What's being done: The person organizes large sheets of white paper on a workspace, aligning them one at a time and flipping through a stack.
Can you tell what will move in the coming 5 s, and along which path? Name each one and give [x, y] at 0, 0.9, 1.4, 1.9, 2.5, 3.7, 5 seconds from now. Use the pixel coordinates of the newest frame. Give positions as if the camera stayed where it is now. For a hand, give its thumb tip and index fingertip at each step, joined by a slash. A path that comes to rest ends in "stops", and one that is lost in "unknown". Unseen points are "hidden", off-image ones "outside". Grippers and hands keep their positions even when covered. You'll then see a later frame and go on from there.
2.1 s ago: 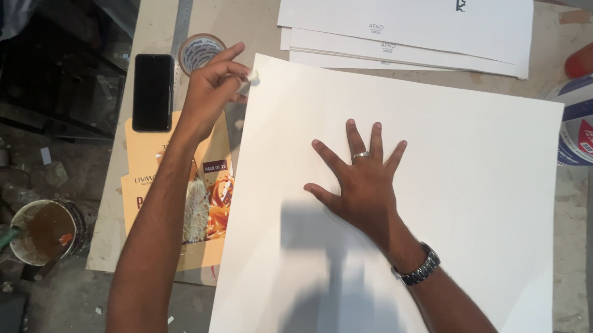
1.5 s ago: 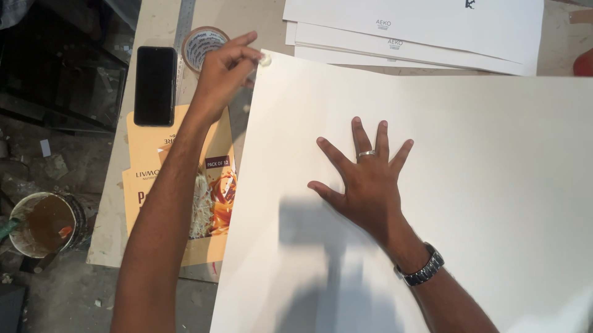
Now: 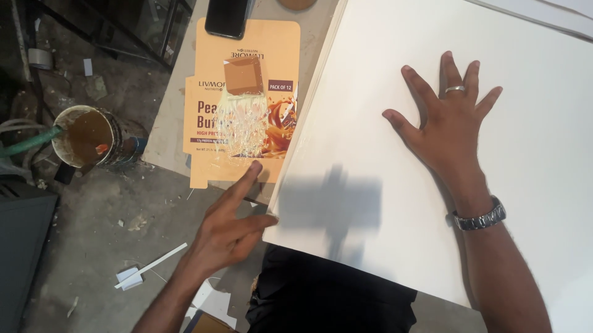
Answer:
large white paper sheet: [445, 153] [445, 153] [445, 153] [445, 153] [445, 153] [464, 165] [506, 116]
left hand: [255, 225]/[267, 227] [262, 184]/[274, 166] outside outside [302, 31]/[330, 26] [345, 290]/[357, 247] [374, 271]/[395, 244]
right hand: [385, 116]/[405, 73] [385, 111]/[406, 68] [379, 118]/[399, 74] [377, 125]/[396, 78] [378, 127]/[397, 79] [391, 123]/[416, 81] [491, 91]/[493, 59]

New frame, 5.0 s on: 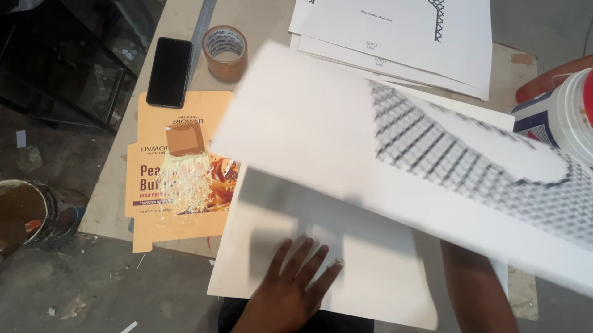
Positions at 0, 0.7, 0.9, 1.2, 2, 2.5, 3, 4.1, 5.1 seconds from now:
large white paper sheet: [408, 157] [424, 44] [413, 40] [406, 37] [413, 33] [405, 33] [415, 32] [412, 32] [409, 31]
left hand: [323, 297]/[337, 267] [323, 285]/[324, 265] [321, 282]/[321, 269] [320, 283]/[315, 270] [313, 280]/[313, 263] [310, 277]/[310, 262] stops
right hand: [392, 140]/[388, 117] [364, 81]/[377, 83] [359, 76]/[373, 68] [359, 78]/[372, 62] [360, 78]/[374, 64] [360, 76]/[372, 64] [353, 80]/[373, 73] [361, 67]/[379, 62] [355, 75]/[378, 72]

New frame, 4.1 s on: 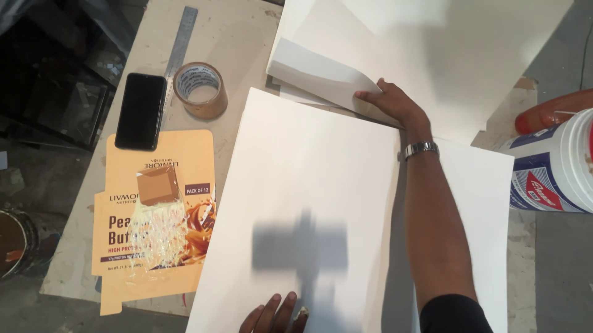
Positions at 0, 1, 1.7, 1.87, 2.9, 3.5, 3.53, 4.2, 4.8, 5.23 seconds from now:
large white paper sheet: [412, 56] [409, 55] [411, 53] [421, 52] [396, 42] hidden hidden hidden hidden hidden
left hand: [301, 328]/[299, 309] [301, 326]/[301, 307] [301, 326]/[301, 309] [301, 326]/[300, 309] [303, 322]/[299, 307] outside/[304, 315] outside/[304, 316] [150, 248]/[128, 223] [151, 242]/[140, 225] [116, 268]/[125, 247]
right hand: [356, 95]/[376, 86] [350, 104]/[375, 98] [350, 106]/[374, 99] [349, 107]/[369, 93] [345, 106]/[362, 85] [317, 213]/[322, 202] [314, 223]/[317, 211] [304, 242]/[307, 214] [308, 239]/[312, 211] [307, 238]/[312, 210]

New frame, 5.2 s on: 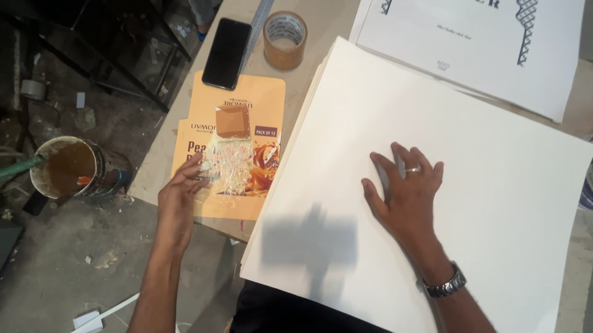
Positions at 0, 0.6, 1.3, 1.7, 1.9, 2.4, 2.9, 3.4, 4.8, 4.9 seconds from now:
left hand: [193, 186]/[201, 170] [202, 197]/[200, 179] [204, 180]/[222, 164] [311, 77]/[319, 62] [324, 64]/[332, 48] [326, 59]/[335, 47] [318, 58]/[333, 46] [312, 66]/[328, 56] [257, 255]/[263, 254] [250, 268]/[256, 270]
right hand: [366, 185]/[375, 158] [365, 189]/[376, 161] [360, 181]/[384, 145] [362, 184]/[385, 148] [361, 188]/[382, 150] [364, 189]/[383, 149] [363, 190]/[382, 150] [363, 190]/[383, 150] [372, 187]/[390, 153] [373, 188]/[392, 153]

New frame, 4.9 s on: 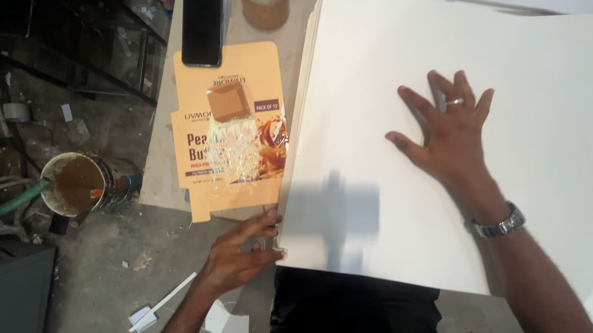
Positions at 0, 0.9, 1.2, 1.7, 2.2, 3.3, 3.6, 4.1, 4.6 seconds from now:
left hand: [274, 251]/[281, 253] [269, 268]/[278, 260] [262, 251]/[281, 239] [279, 124]/[303, 94] [298, 4]/outside [294, 77]/[308, 75] [293, 171]/[288, 143] [272, 280]/[273, 274] [256, 267]/[277, 253]

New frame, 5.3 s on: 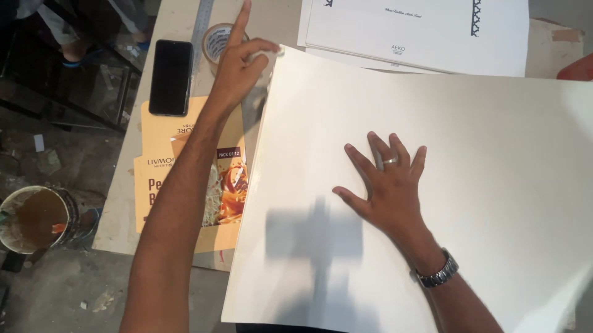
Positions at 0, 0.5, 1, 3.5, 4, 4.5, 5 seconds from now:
large white paper sheet: [408, 203] [408, 203] [404, 201] [441, 2] [427, 5] outside hidden
left hand: [261, 65]/[277, 56] [246, 122]/[264, 118] outside/[311, 273] unknown
right hand: [336, 191]/[350, 149] [335, 190]/[348, 148] [341, 192]/[355, 157] [354, 68]/[368, 65] [352, 66]/[371, 45] [354, 73]/[368, 49] [316, 195]/[315, 181]

